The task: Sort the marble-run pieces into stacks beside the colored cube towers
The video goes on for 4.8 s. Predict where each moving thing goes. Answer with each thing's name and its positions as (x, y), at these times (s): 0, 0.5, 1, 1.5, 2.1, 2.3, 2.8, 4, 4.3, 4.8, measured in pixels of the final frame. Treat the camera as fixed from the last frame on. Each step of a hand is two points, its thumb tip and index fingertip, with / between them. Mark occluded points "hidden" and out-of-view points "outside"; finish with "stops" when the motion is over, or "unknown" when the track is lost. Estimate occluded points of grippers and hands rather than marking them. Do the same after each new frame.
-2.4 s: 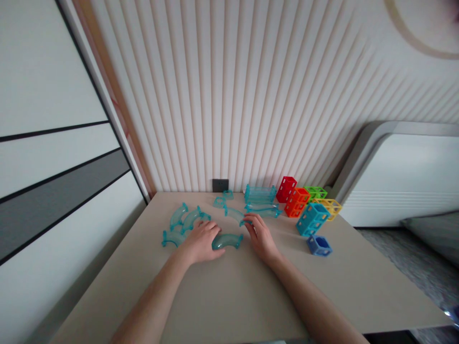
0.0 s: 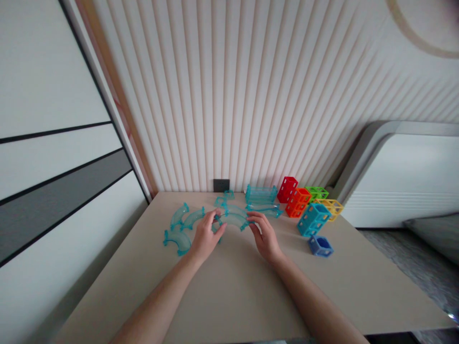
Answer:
right hand: (252, 223)/(247, 221) (251, 225)/(245, 222) (241, 229)/(249, 210) (244, 225)/(250, 210) (245, 224)/(252, 207) (245, 224)/(255, 205) (245, 224)/(253, 207) stops

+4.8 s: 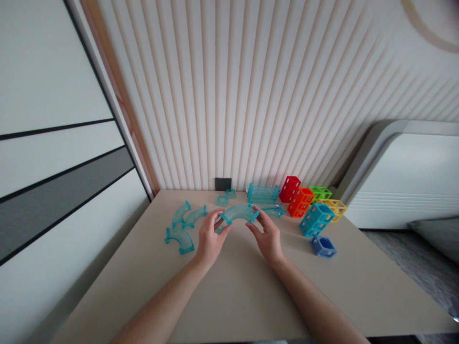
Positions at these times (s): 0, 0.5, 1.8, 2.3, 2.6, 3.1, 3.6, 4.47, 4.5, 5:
translucent teal curved track piece: (240, 214) (241, 215) (241, 214) (239, 214) (240, 215) (261, 227) (267, 229) stops
translucent teal curved track piece: (240, 211) (241, 212) (241, 211) (239, 211) (240, 212) (261, 224) (267, 226) stops
left hand: (231, 224)/(224, 213) (229, 226)/(223, 214) (230, 225)/(223, 215) (232, 224)/(223, 214) (232, 225)/(224, 214) (250, 235)/(246, 224) (256, 233)/(254, 226) stops
right hand: (248, 222)/(254, 207) (250, 224)/(257, 208) (250, 222)/(256, 208) (248, 222)/(254, 208) (248, 224)/(254, 212) (270, 234)/(272, 225) (277, 235)/(279, 228) stops

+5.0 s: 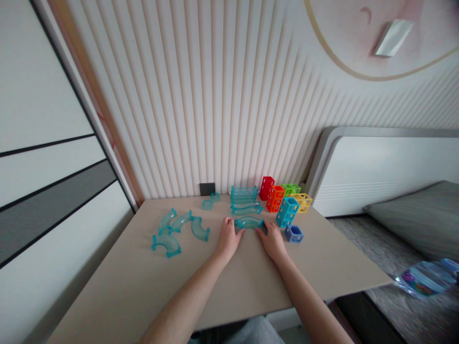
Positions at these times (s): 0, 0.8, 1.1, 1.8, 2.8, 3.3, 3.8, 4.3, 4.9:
translucent teal curved track piece: (180, 221) (180, 221) (180, 221) (184, 220) (190, 222) (194, 224) (183, 209) (152, 208) (164, 209)
translucent teal curved track piece: (199, 229) (199, 229) (199, 229) (200, 229) (204, 219) (210, 220) (207, 219) (198, 216) (198, 216)
left hand: (240, 229)/(237, 223) (213, 227)/(214, 229) (183, 223)/(183, 225) (184, 229)/(185, 225) (196, 226)/(189, 227) (192, 230)/(193, 228) (184, 214)/(180, 206) (157, 210)/(147, 203) (169, 211)/(161, 207)
right hand: (257, 228)/(260, 223) (254, 233)/(247, 228) (219, 245)/(211, 239) (206, 237)/(201, 226) (212, 230)/(208, 220) (218, 228)/(214, 218) (217, 229)/(213, 221) (177, 264)/(173, 246) (183, 251)/(180, 236)

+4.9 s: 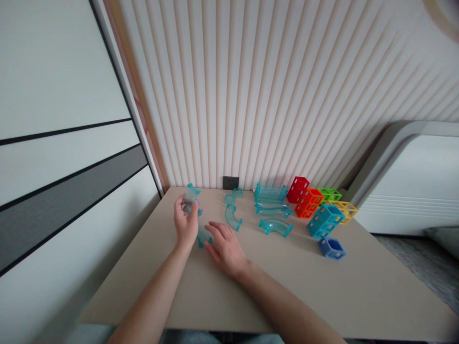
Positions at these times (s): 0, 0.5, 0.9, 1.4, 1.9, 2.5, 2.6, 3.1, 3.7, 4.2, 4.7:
translucent teal curved track piece: (191, 199) (214, 210) (206, 207) (218, 210) (221, 211) (184, 204) (184, 205) (197, 205) (219, 212) (220, 211) (221, 208)
left hand: (196, 202)/(187, 197) (222, 213)/(214, 212) (212, 208)/(207, 209) (222, 214)/(218, 217) (225, 216)/(220, 217) (184, 201)/(183, 203) (184, 201)/(183, 203) (199, 204)/(196, 203) (223, 216)/(220, 218) (214, 211)/(207, 200) (226, 220)/(222, 206)
right hand: (207, 244)/(204, 228) (222, 229)/(220, 216) (232, 224)/(232, 211) (221, 232)/(221, 213) (223, 231)/(222, 212) (226, 230)/(225, 216) (229, 229)/(228, 217) (227, 228)/(225, 215) (222, 230)/(223, 212) (230, 226)/(226, 213) (225, 230)/(226, 214)

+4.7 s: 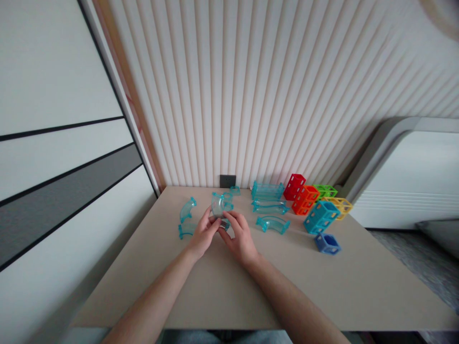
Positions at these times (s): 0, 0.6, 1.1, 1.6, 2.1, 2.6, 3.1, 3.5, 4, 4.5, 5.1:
translucent teal curved track piece: (218, 207) (227, 217) (237, 233) (254, 234) (272, 216) stops
left hand: (223, 219)/(219, 205) (221, 219)/(222, 211) (233, 232)/(238, 225) (248, 251)/(244, 224) (265, 224)/(261, 210) (267, 225)/(263, 211) (265, 226)/(262, 210) (267, 227)/(262, 210) (265, 225)/(261, 211) (265, 226)/(259, 210) (262, 227)/(257, 214)
right hand: (222, 228)/(222, 213) (224, 231)/(214, 224) (246, 239)/(239, 229) (261, 241)/(256, 229) (280, 223)/(279, 213) (281, 222)/(279, 214) (281, 223)/(279, 213) (282, 224)/(285, 210) (280, 223)/(287, 209) stops

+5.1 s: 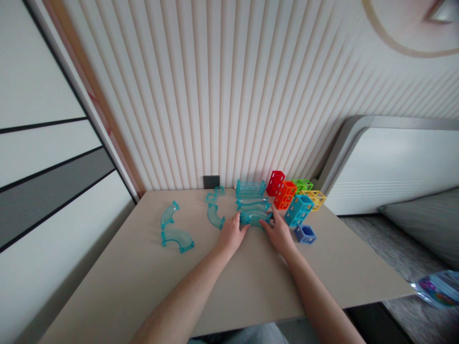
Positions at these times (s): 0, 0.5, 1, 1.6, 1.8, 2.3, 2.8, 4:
left hand: (246, 224)/(241, 212) (246, 227)/(241, 211) (246, 226)/(239, 211) (247, 225)/(239, 211) (247, 225)/(239, 211) (246, 226)/(239, 212) (246, 225)/(240, 212) (172, 230)/(187, 221)
right hand: (261, 219)/(270, 204) (262, 220)/(273, 203) (263, 220)/(270, 205) (263, 218)/(270, 205) (261, 221)/(271, 204) (262, 224)/(272, 206) (263, 224)/(273, 206) (214, 233)/(207, 224)

